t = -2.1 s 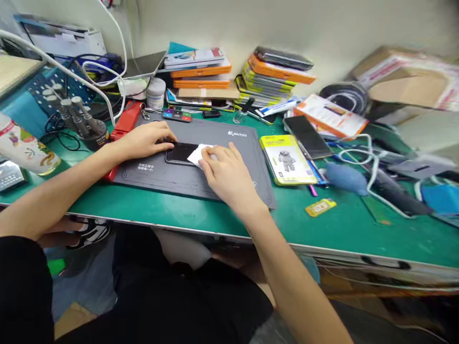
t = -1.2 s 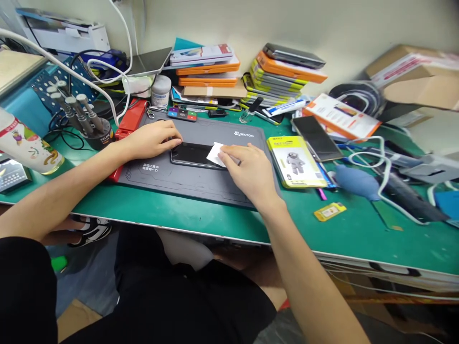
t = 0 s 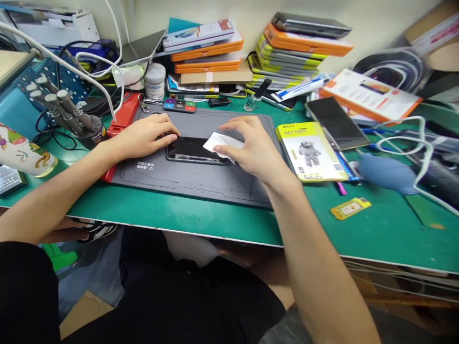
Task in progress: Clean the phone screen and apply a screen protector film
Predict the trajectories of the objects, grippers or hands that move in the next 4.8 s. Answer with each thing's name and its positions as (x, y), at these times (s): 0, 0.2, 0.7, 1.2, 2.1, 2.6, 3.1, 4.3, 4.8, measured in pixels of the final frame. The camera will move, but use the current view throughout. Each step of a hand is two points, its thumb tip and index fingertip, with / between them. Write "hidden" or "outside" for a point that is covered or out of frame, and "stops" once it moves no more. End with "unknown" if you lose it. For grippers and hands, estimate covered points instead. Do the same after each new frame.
white cleaning wipe: (221, 145) (224, 143) (206, 149) (207, 147) (188, 134) (208, 140) (200, 146) (203, 138) (192, 152)
large smartphone with timer display: (336, 123) (336, 123) (336, 123) (336, 123) (336, 123) (336, 123) (336, 123) (331, 112) (356, 72)
left hand: (175, 138)/(178, 138) (175, 138)/(178, 138) (175, 136)/(178, 138) (161, 122)/(160, 135) (159, 123)/(157, 134) (158, 131)/(157, 138) (172, 137)/(168, 138) (192, 163)/(212, 158) (190, 135)/(201, 137)
right hand: (215, 146)/(218, 131) (218, 143)/(223, 127) (198, 154)/(200, 130) (199, 155)/(204, 126) (181, 139)/(183, 115) (201, 146)/(198, 124) (193, 156)/(192, 127) (314, 123)/(326, 121) (317, 104)/(353, 76)

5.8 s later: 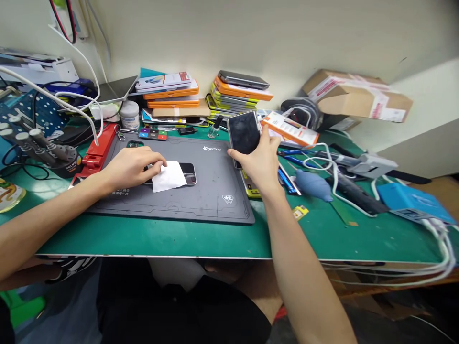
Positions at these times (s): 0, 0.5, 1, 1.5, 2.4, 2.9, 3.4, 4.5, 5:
large smartphone with timer display: (245, 137) (240, 138) (236, 136) (242, 138) (237, 138) (256, 139) (252, 151) stops
right hand: (228, 149)/(258, 126) (225, 151)/(254, 126) (225, 154)/(248, 133) (226, 146)/(255, 130) (221, 156)/(251, 130) (241, 154)/(270, 135) (273, 139)/(265, 151) (274, 141)/(273, 135) (269, 138)/(257, 135)

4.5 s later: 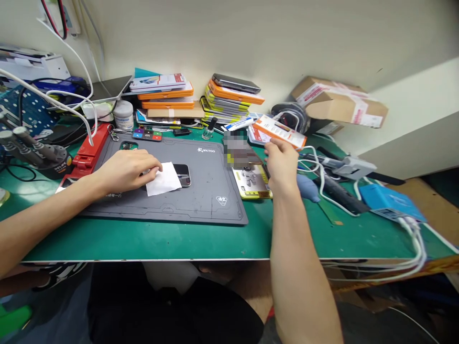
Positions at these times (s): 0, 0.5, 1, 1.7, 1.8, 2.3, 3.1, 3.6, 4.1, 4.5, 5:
large smartphone with timer display: (242, 153) (242, 153) (239, 153) (229, 162) (229, 167) (233, 169) (233, 169) (233, 169) (231, 169) (234, 166) (260, 168)
right hand: (265, 144)/(264, 139) (261, 141)/(249, 138) (224, 148)/(242, 133) (217, 164)/(240, 136) (217, 165)/(238, 139) (246, 157)/(236, 151) (242, 162)/(236, 148) (241, 155)/(238, 146) (217, 181)/(248, 159) (232, 178)/(262, 156) (250, 181)/(288, 167)

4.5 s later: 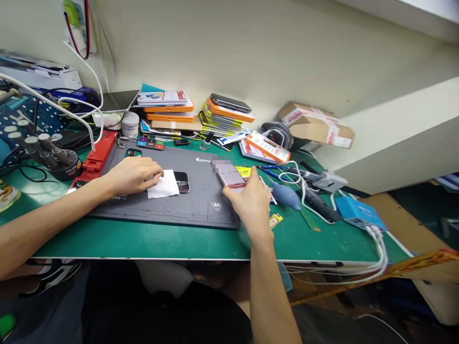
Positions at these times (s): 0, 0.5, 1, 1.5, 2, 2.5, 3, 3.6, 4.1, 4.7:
white cleaning wipe: (164, 184) (163, 184) (162, 185) (164, 185) (163, 183) (177, 175) (178, 178) (182, 178) (181, 176) (180, 173)
large smartphone with timer display: (229, 176) (252, 178) (233, 166) (238, 173) (244, 177) stops
left hand: (159, 176)/(158, 178) (159, 176)/(159, 178) (158, 177)/(158, 178) (159, 176)/(160, 178) (148, 160)/(146, 164) (148, 163)/(147, 166) (147, 175)/(153, 174) (152, 175)/(153, 172) (154, 175)/(153, 172) (149, 191)/(158, 172)
right hand: (227, 186)/(253, 168) (243, 189)/(276, 179) (232, 178)/(244, 156) (234, 179)/(259, 167) (163, 206)/(161, 186) (173, 186)/(175, 174) (179, 176)/(180, 178) (183, 183)/(179, 176) (179, 180)/(177, 176) (188, 172)/(180, 171)

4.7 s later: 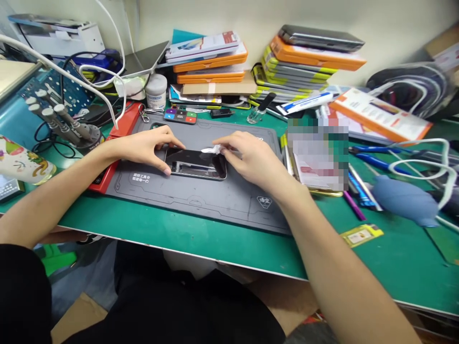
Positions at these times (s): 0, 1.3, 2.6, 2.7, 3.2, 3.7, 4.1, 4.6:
left hand: (171, 172)/(184, 149) (162, 168)/(178, 159) (163, 167)/(177, 160) (163, 167)/(177, 160) (160, 166)/(169, 160) stops

